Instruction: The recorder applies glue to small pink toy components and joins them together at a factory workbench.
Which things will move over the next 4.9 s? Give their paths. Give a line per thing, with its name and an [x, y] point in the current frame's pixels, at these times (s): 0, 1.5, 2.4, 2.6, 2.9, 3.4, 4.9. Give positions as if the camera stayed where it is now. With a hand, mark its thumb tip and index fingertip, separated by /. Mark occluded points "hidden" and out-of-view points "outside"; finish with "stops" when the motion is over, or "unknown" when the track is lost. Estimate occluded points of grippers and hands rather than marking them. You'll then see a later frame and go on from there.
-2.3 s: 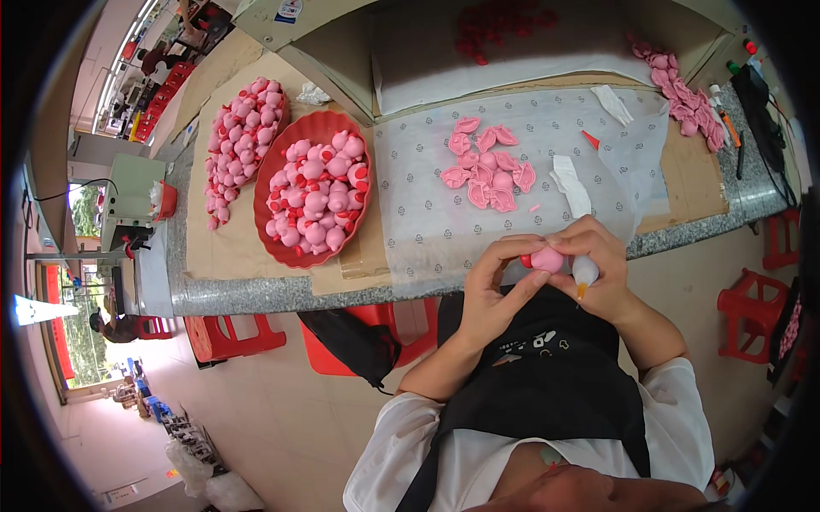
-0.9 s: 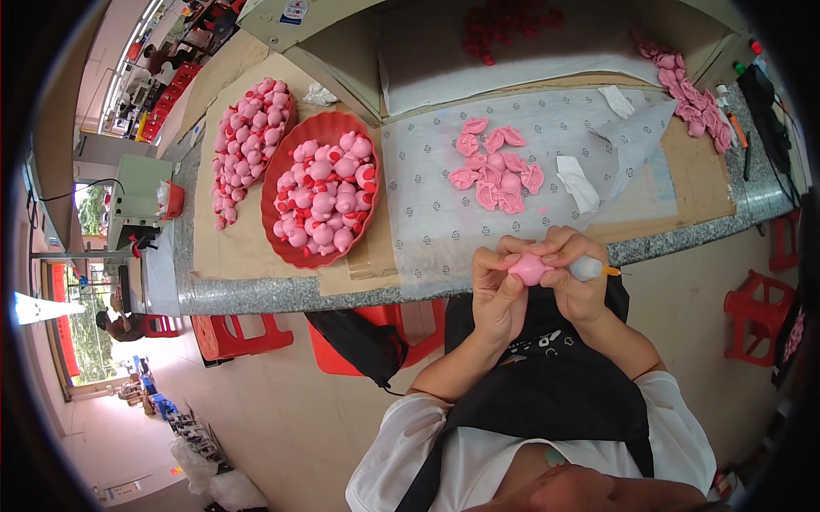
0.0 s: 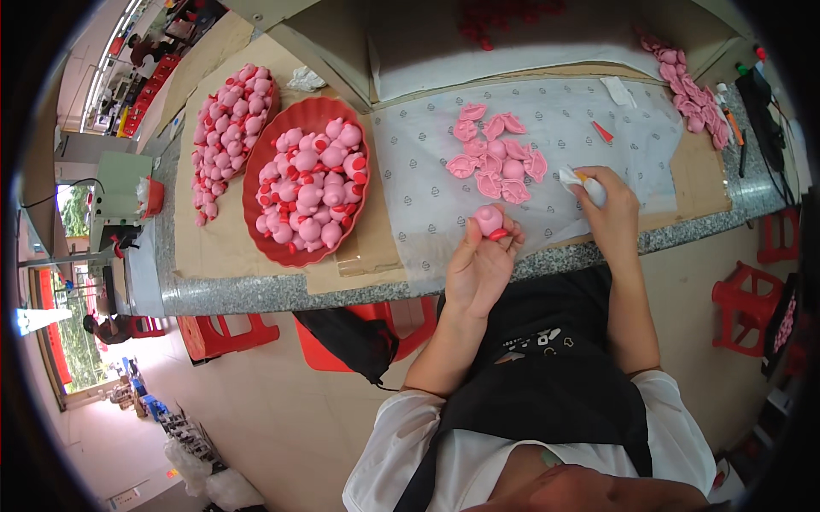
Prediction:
pink toy figure with red feet: [489, 221] [529, 230] [542, 238] [532, 242] [550, 254] [559, 255] hidden
glue bottle with orange nozzle: [592, 191] [609, 232] [593, 189] [588, 232] [617, 210] [605, 257] [586, 242]
folded white tissue: [569, 179] [577, 212] [575, 188] [549, 243] [580, 220] [595, 176] [558, 259]
left hand: [463, 220]/[496, 207] [542, 234]/[529, 212] [558, 247]/[543, 229] [551, 242]/[538, 224] [564, 261]/[546, 241] [557, 271]/[541, 238] [542, 264]/[533, 241]
right hand: [584, 186]/[588, 171] [578, 219]/[587, 200] [582, 200]/[584, 183] [555, 239]/[565, 226] [578, 228]/[585, 213] [562, 270]/[566, 239] [549, 262]/[553, 247]

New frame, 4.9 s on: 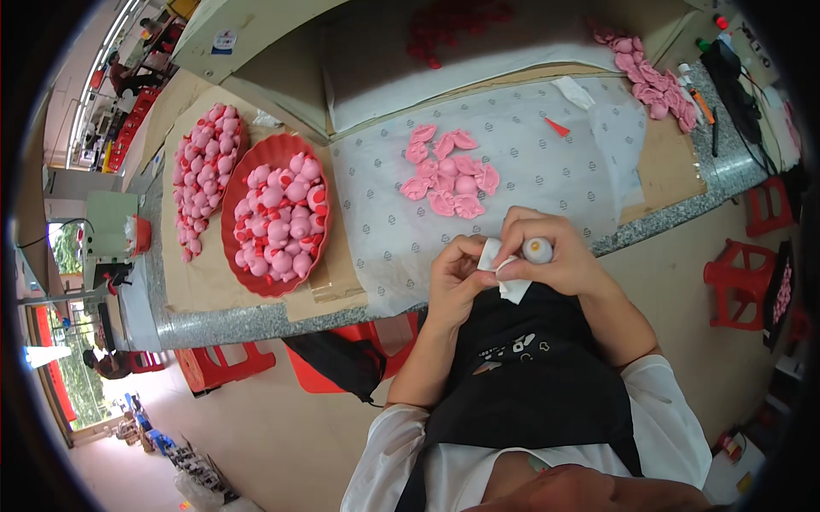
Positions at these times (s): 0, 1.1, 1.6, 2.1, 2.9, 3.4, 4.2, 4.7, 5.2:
pink toy figure with red feet: hidden [495, 239] [498, 237] [489, 238] [472, 236] [469, 239] [469, 242] [471, 231] [493, 237]
glue bottle with orange nozzle: [537, 250] [552, 220] [556, 232] [563, 220] [565, 217] [528, 247] [522, 248] [585, 195] [535, 242]
folded white tissue: [505, 271] [511, 187] stops
red conical glue cap: [557, 128] [501, 218] [504, 221] [536, 173] hidden hidden hidden [557, 179] [565, 177]
left hand: [497, 277]/[486, 254] [504, 256]/[495, 220] [506, 255]/[496, 210] [503, 256]/[485, 224] [487, 248]/[467, 221] [480, 244]/[460, 222] [481, 248]/[462, 225] [486, 246]/[460, 221] [499, 255]/[483, 230]
right hand: [501, 274]/[504, 259] [514, 231]/[517, 223] [512, 238]/[514, 228] [541, 211]/[535, 188] [527, 216]/[532, 211] [494, 242]/[500, 236] [484, 252]/[487, 244] [564, 195]/[565, 181] [505, 250]/[497, 213]

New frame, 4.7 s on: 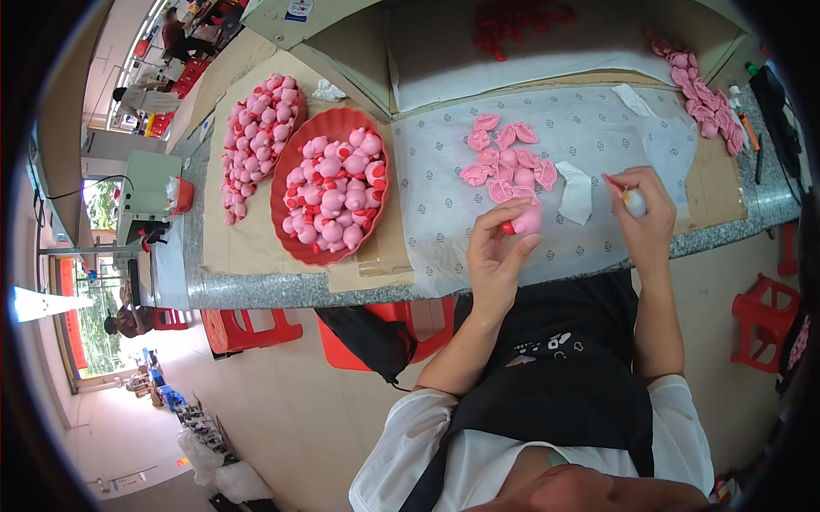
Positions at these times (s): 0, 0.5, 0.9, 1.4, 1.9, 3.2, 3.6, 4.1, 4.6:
pink toy figure with red feet: [525, 221] [545, 230] [541, 233] [541, 236] [546, 240] [523, 239] [530, 235] stops
glue bottle with orange nozzle: [634, 201] [585, 239] [581, 241] [606, 215] [607, 195] [623, 187] [582, 246] [581, 258] [582, 247]
folded white tissue: [575, 192] [575, 192] [575, 192] [557, 218] [573, 199] [552, 193] stops
left hand: [538, 238]/[515, 210] [548, 248]/[537, 221] [543, 242]/[536, 233] [553, 251]/[540, 224] [557, 257]/[543, 230] [539, 259]/[520, 228] [543, 250]/[532, 220] stops
right hand: [615, 198]/[616, 185] [555, 244]/[552, 206] [558, 245]/[555, 212] [573, 222]/[573, 207] [569, 211]/[578, 210] [619, 186]/[621, 174] [550, 240]/[553, 232] stops

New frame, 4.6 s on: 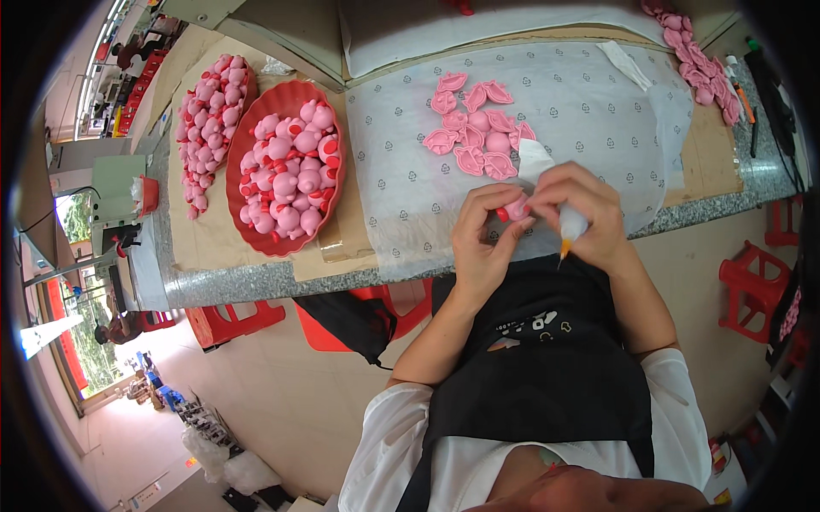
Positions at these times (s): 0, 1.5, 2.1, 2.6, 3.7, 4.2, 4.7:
pink toy figure with red feet: [515, 207] [502, 221] [504, 218] [492, 194] [517, 204] [532, 218] [540, 209]
glue bottle with orange nozzle: [571, 224] [564, 228] [562, 228] [560, 175] [558, 213] [572, 229] [579, 218]
folded white tissue: [534, 159] [534, 159] [534, 159] [536, 167] [559, 146] stops
left hand: [529, 223]/[516, 193] [519, 214]/[500, 210] [519, 210]/[499, 204] [513, 207]/[481, 175] [490, 199]/[504, 177] [502, 202]/[519, 196] [538, 232]/[534, 202]
right hand: [540, 213]/[537, 204] [526, 229]/[535, 226] [526, 230]/[534, 227] [560, 178]/[559, 154] [517, 226]/[519, 186] [524, 232]/[536, 205] [531, 230]/[544, 193]

